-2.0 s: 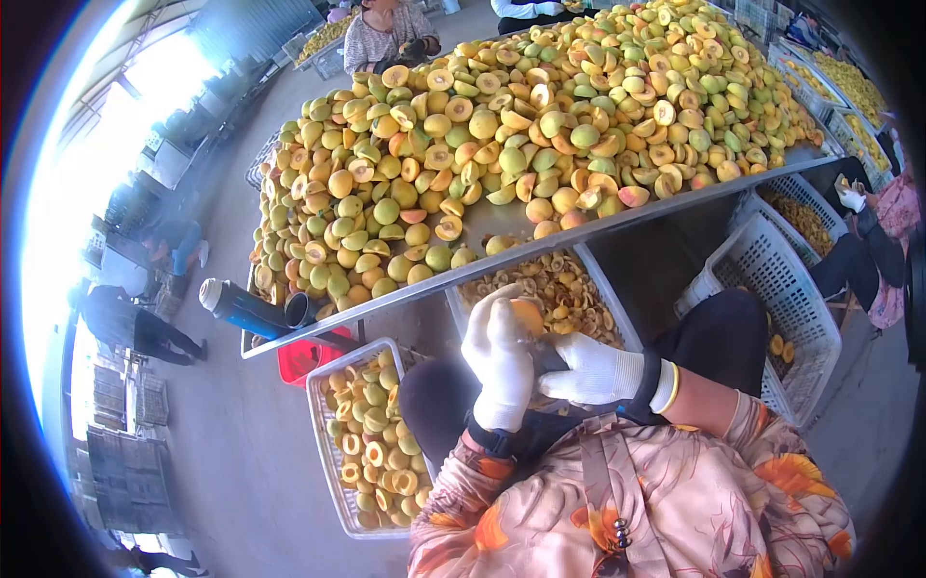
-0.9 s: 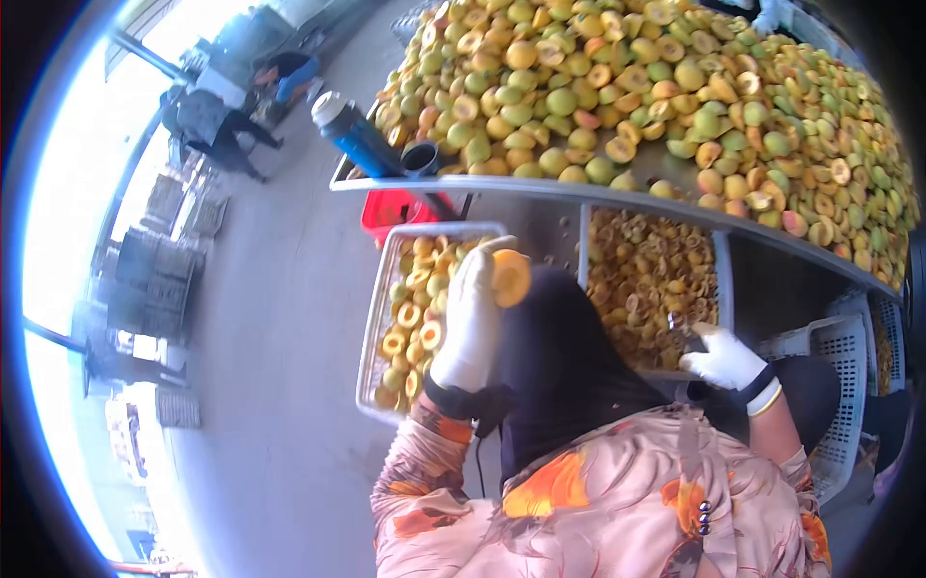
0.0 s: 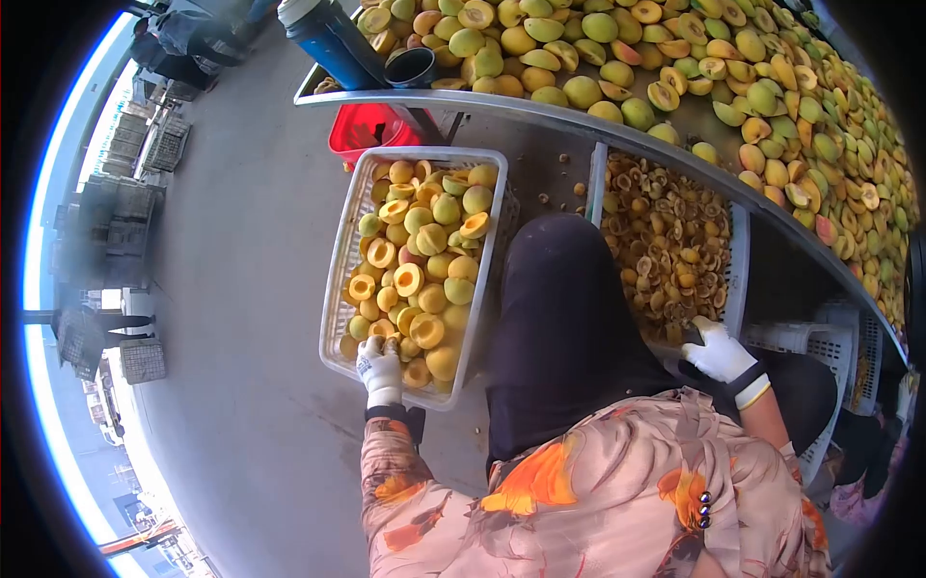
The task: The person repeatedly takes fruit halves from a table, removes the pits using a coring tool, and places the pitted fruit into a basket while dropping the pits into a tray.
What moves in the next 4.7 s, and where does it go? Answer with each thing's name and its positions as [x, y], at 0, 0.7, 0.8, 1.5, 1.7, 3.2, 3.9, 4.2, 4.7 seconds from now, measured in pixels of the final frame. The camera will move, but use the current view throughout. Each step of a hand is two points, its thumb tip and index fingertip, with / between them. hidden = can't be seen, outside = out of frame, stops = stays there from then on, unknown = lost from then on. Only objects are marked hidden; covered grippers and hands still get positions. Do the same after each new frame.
metal coring tool with dark handle: [692, 334] [715, 304] [726, 310] [822, 288] [821, 304] [750, 351] [783, 347] [708, 325] [683, 329]
yellow peach half: hidden hidden hidden [815, 227] [828, 282] [799, 324] [744, 251] [396, 298] [376, 354]
left hand: [394, 342]/[383, 341] [542, 152]/[536, 139] [677, 120]/[674, 95] [797, 244]/[825, 229] [807, 320]/[837, 277] [811, 287]/[808, 286] [748, 189]/[750, 206] [378, 266]/[396, 266] [384, 354]/[371, 346]
right hand: [686, 351]/[693, 327] [713, 320]/[717, 312] [724, 324]/[724, 316] [823, 283]/[803, 277] [817, 298]/[808, 279] [733, 386]/[723, 355] [778, 396]/[765, 391] [706, 346]/[710, 326] [681, 345]/[685, 323]

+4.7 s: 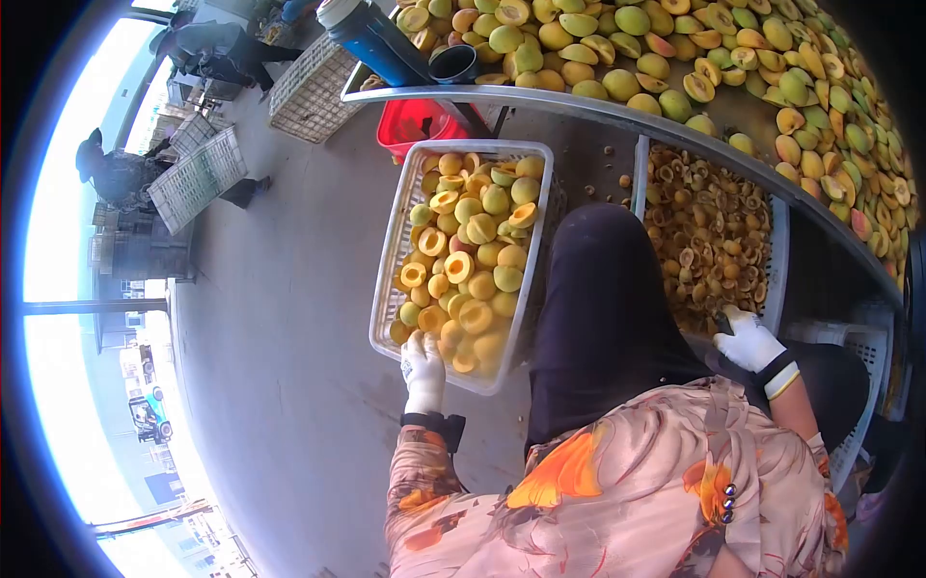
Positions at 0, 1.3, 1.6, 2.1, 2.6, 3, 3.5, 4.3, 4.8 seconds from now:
metal coring tool with dark handle: [722, 321] [760, 303] [758, 302] [785, 272] [782, 313] [780, 341] [794, 333] [800, 327] [818, 348]
yellow peach half: [699, 87] [699, 87] [707, 89] [747, 143] [783, 263] [791, 282] [809, 293] [825, 284] [833, 300]
left hand: [433, 338]/[421, 331] [681, 77]/[664, 56] [718, 99]/[709, 90] [769, 128]/[758, 119] [795, 237]/[794, 232] [810, 257]/[803, 252] [833, 281]/[833, 274] [845, 255]/[844, 259] [860, 264]/[852, 285]
right hand: [720, 337]/[725, 315] [762, 317]/[762, 307] [757, 316]/[760, 305] [772, 297]/[775, 272] [765, 331]/[783, 294] [765, 360]/[770, 320] [784, 365]/[780, 321] [780, 365]/[775, 341] [803, 396]/[794, 391]

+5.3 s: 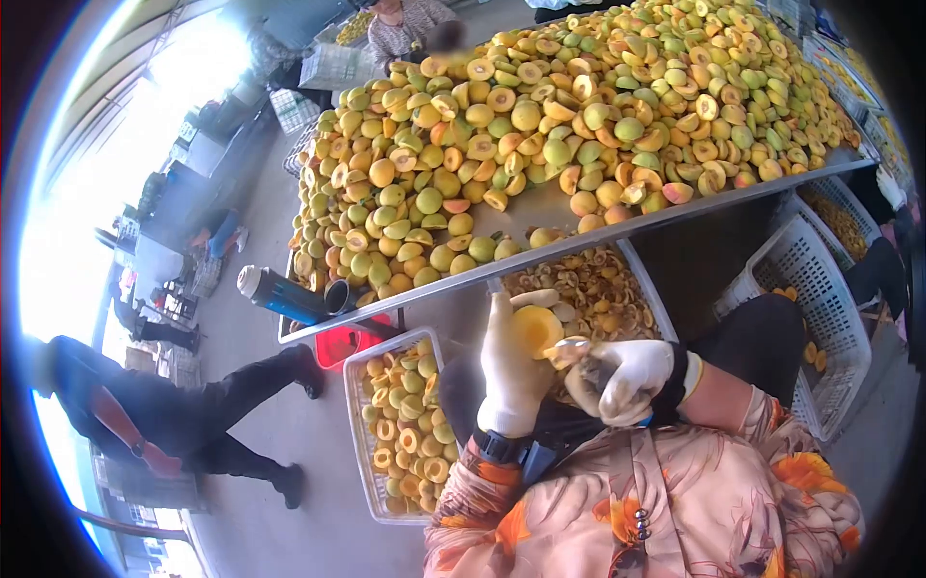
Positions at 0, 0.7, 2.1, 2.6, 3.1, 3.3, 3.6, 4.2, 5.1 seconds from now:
metal coring tool with dark handle: [590, 370] [606, 365] [608, 339] [606, 315] [596, 340] [605, 361] [599, 374] [601, 382] [610, 354]
yellow peach half: [535, 331] [419, 465] hidden hidden hidden hidden hidden hidden hidden
yellow peach half: hidden hidden [471, 205] [501, 214] [571, 313] [579, 335] [584, 350] [595, 344] [403, 387]
left hand: [503, 306]/[544, 301] [441, 466]/[428, 458] [478, 216]/[475, 187] [499, 208]/[501, 209] [557, 298]/[570, 285] [555, 314]/[573, 297] [558, 337]/[569, 311] [571, 316]/[595, 310] [386, 370]/[396, 367]
right hand: [605, 411]/[609, 409] [611, 378]/[611, 361] [610, 350]/[615, 340] [601, 328]/[607, 312] [588, 364]/[596, 330] [597, 383]/[607, 354] [592, 391]/[601, 367] [582, 405]/[577, 399] [615, 373]/[615, 357]

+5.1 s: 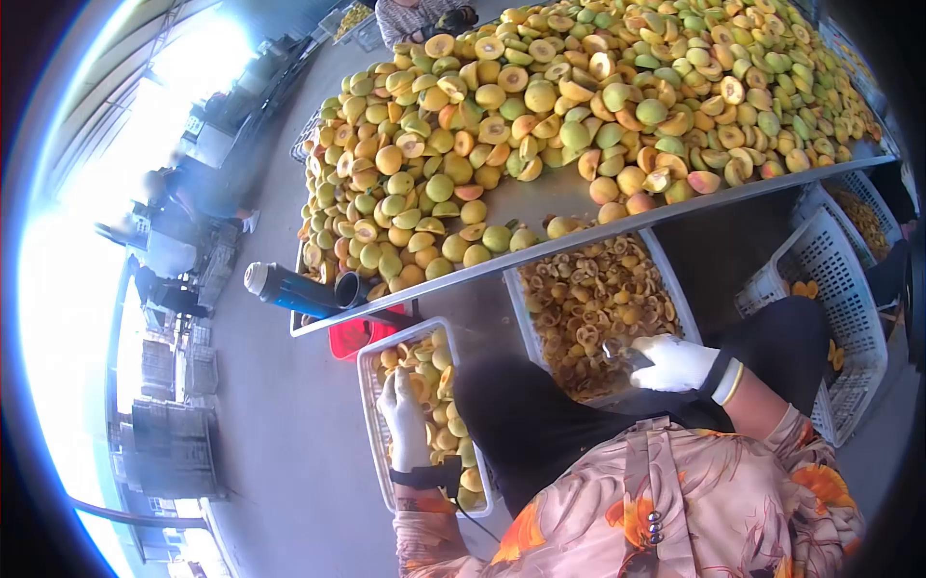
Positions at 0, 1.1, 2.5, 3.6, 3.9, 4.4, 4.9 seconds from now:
metal coring tool with dark handle: [631, 357] [625, 336] [603, 413] [626, 364] [625, 360] [617, 319] [622, 365]
yellow peach half: hidden [462, 221] [581, 391] hidden hidden hidden hidden
yellow peach half: [454, 247] [454, 247] [454, 247] [454, 247] [454, 247] [481, 243] [589, 340]
left hand: [397, 370]/[408, 365] [478, 223]/[472, 223] [546, 364]/[573, 345] [391, 419]/[378, 416] [444, 253]/[441, 226] [468, 255]/[472, 217] [590, 347]/[594, 297]
right hand: [635, 378]/[636, 359] [623, 352]/[616, 328] [590, 438]/[579, 410] [628, 381]/[630, 365] [626, 374]/[628, 362] [611, 339]/[617, 319] [610, 389]/[617, 354]

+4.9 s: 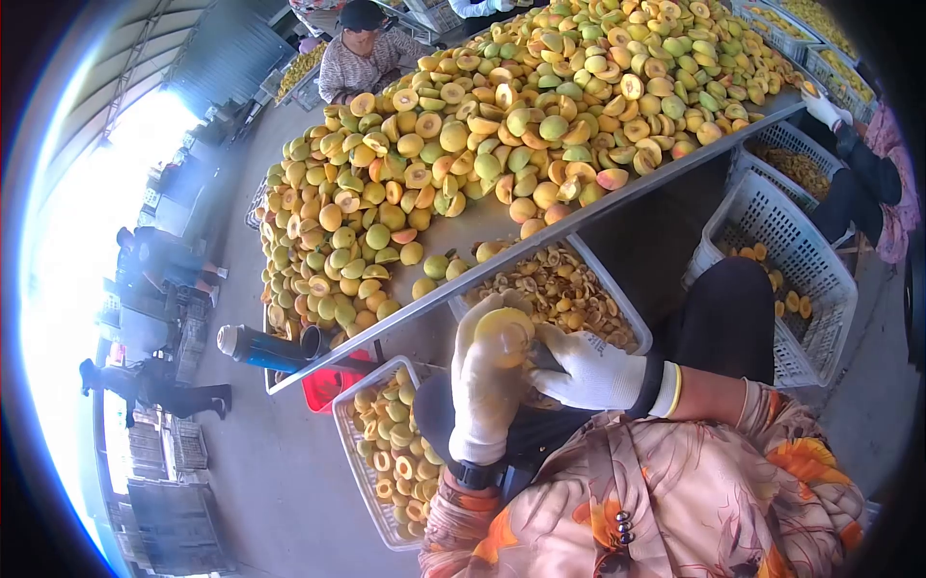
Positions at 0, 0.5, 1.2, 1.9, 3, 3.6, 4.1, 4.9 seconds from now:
metal coring tool with dark handle: [541, 354] [554, 371] [569, 374] [545, 370] [565, 359] [563, 356] [513, 342] [537, 385]
yellow peach half: [503, 337] [519, 358] [554, 364] [524, 343] hidden hidden hidden hidden
yellow peach half: hidden hidden hidden hidden hidden [373, 264] [449, 316] [506, 353]
left hand: [494, 338]/[499, 299] [507, 359]/[513, 326] [546, 342]/[559, 346] [489, 317]/[519, 317] [367, 350]/[353, 342] [382, 271]/[365, 266] [458, 309]/[458, 295] [468, 343]/[491, 321]
right hand: [535, 377]/[534, 345] [553, 385]/[564, 360] [585, 382]/[579, 363] [546, 402]/[550, 403] [565, 373]/[571, 361] [564, 367]/[568, 356] [515, 362]/[515, 337] [529, 408]/[510, 379]

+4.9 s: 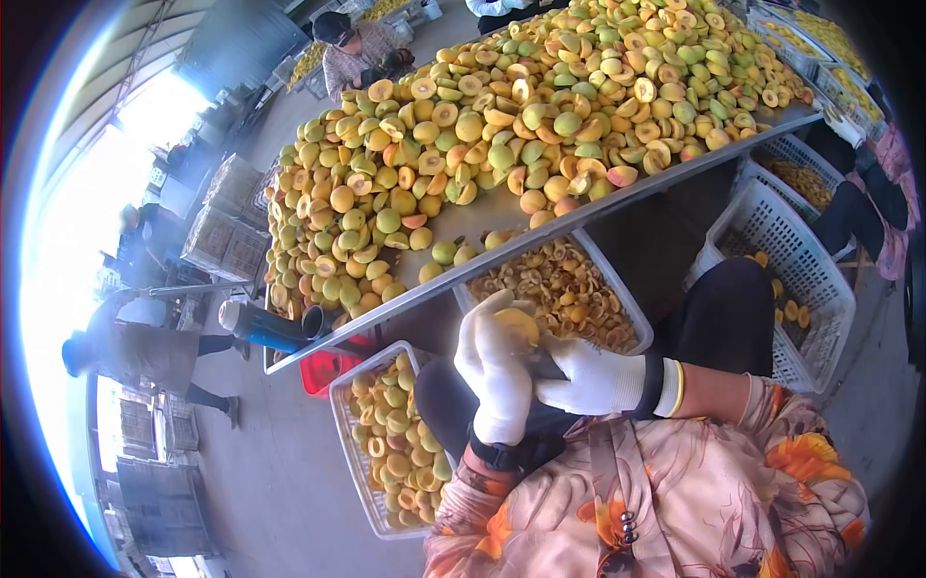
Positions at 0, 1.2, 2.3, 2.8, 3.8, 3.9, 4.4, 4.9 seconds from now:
metal coring tool with dark handle: [544, 364] [551, 346] [565, 344] [563, 337] [528, 308] [514, 302] [546, 335] [552, 351]
yellow peach half: [517, 328] [535, 309] [383, 474] hidden hidden hidden hidden hidden
yellow peach half: hidden hidden hidden hidden [418, 257] [450, 265] [514, 299] [532, 308]
left hand: [481, 314]/[503, 297] [504, 287]/[533, 279] [383, 472]/[372, 479] [341, 303]/[329, 292] [408, 245]/[420, 232] [426, 249]/[447, 237] [484, 287]/[502, 271] [501, 285]/[523, 273]
right hand: [535, 388]/[518, 358] [552, 385]/[559, 386] [564, 368]/[570, 360] [562, 355]/[565, 348] [527, 326]/[526, 302] [513, 319]/[513, 294] [532, 352]/[532, 324] [545, 375]/[516, 341]

